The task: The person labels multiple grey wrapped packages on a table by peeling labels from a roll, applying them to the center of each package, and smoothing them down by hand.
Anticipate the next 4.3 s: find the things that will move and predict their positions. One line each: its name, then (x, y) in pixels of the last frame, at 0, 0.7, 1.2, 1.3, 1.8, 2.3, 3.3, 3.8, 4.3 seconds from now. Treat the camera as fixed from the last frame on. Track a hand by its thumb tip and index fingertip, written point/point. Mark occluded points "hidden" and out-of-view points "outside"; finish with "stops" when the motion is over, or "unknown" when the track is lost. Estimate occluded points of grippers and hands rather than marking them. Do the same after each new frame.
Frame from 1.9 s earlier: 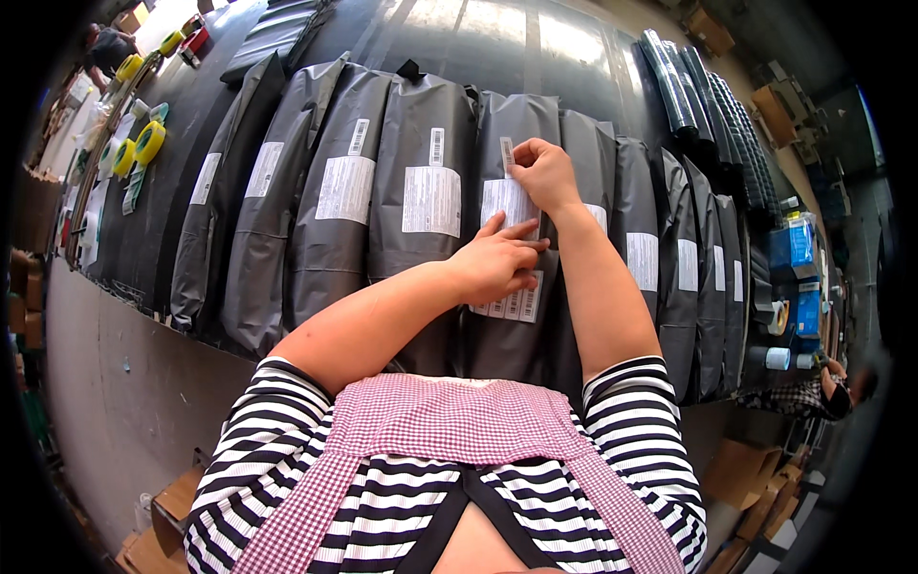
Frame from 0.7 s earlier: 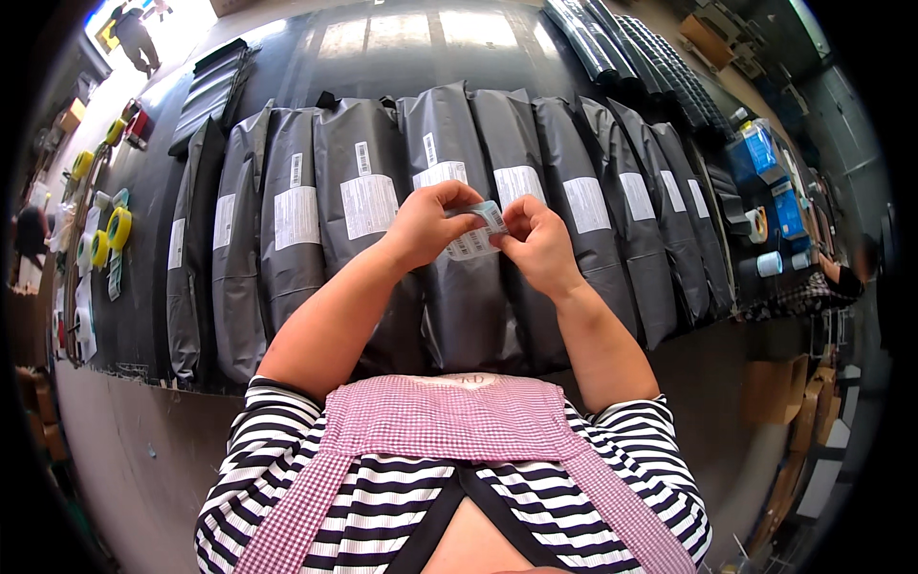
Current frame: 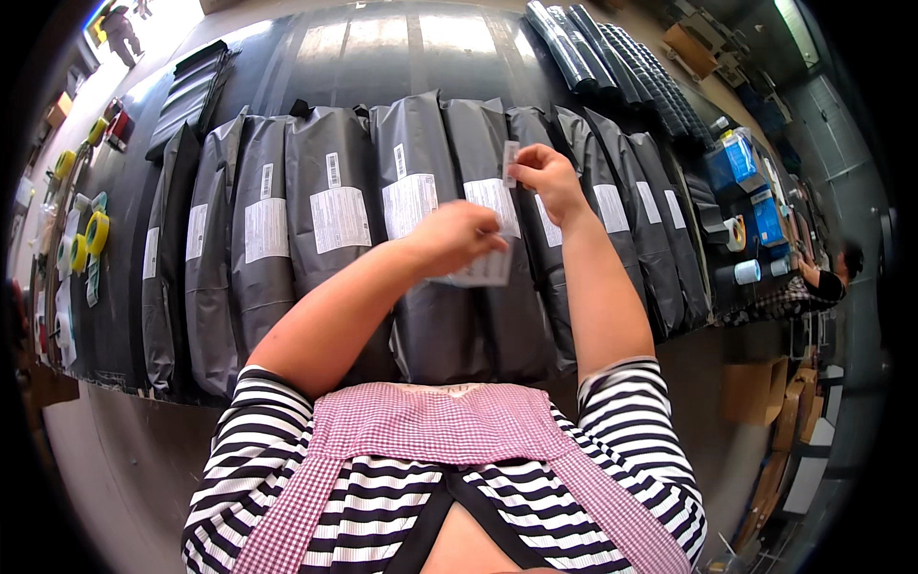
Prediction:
sheet of barcode stickers: (479, 265) (488, 289) (485, 288) (490, 290) (502, 268) (543, 260) (543, 255) (562, 279) (552, 283)
small barcode sticker: (509, 162) (474, 159) (466, 160) (474, 164) stops
small barcode sticker: hidden hidden hidden hidden hidden hidden (576, 233) (567, 169) (546, 169)
left hand: (505, 248)/(483, 243) (509, 273)/(491, 272) (502, 274)/(482, 273) (508, 276)/(490, 275) (516, 243)/(503, 243) (554, 245)/(548, 235) (552, 235)/(543, 230) (577, 272)/(563, 265) (569, 277)/(549, 274)
right hand: (508, 169)/(512, 163) (475, 165)/(480, 152) (462, 180)/(469, 145) (470, 159)/(492, 126) (517, 247)/(517, 235) (563, 254)/(563, 245) (560, 235)/(566, 233) (556, 176)/(555, 168) (538, 177)/(536, 170)

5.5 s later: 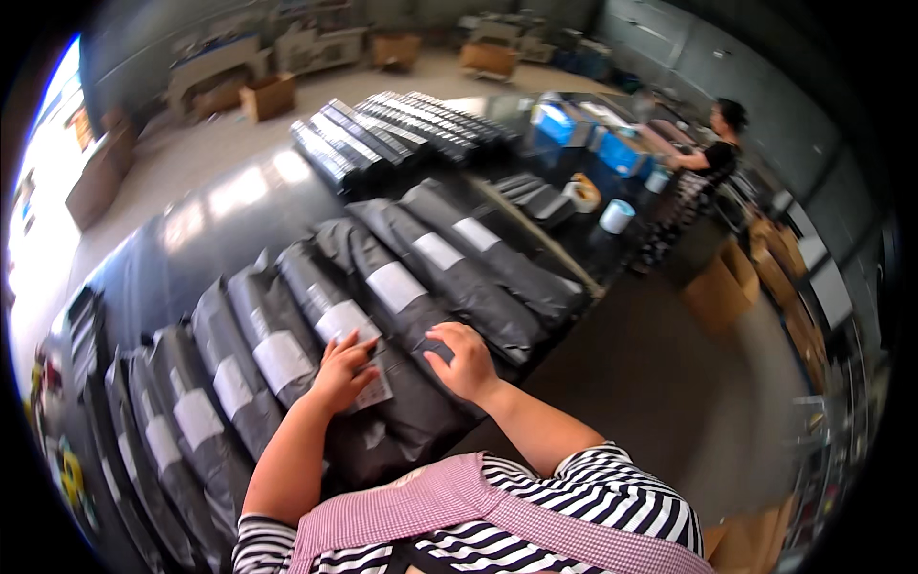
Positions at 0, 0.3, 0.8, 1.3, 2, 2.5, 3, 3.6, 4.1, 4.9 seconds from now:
sheet of barcode stickers: (369, 386) (367, 381) (362, 380) (379, 379) (446, 358) (441, 380) (463, 376) (473, 363) (481, 350) (442, 348)
small barcode sticker: hidden hidden hidden hidden hidden hidden hidden hidden (493, 346) (379, 251)
left hand: (376, 375)/(363, 372) (377, 370)/(366, 368) (375, 367)/(365, 367) (393, 368)/(386, 349) (454, 359)/(447, 351) (437, 382)/(431, 379) (459, 376)/(441, 377) (478, 368)/(453, 370) (480, 355)/(466, 355) (445, 340)/(438, 329)
right hand: (429, 354)/(433, 331) (456, 376)/(468, 333) (452, 376)/(471, 329) (498, 392)/(494, 351) (461, 362)/(461, 352) (454, 378)/(452, 370) (473, 378)/(474, 370) (493, 362)/(497, 355) (500, 349)/(504, 343) (380, 258)/(378, 251)

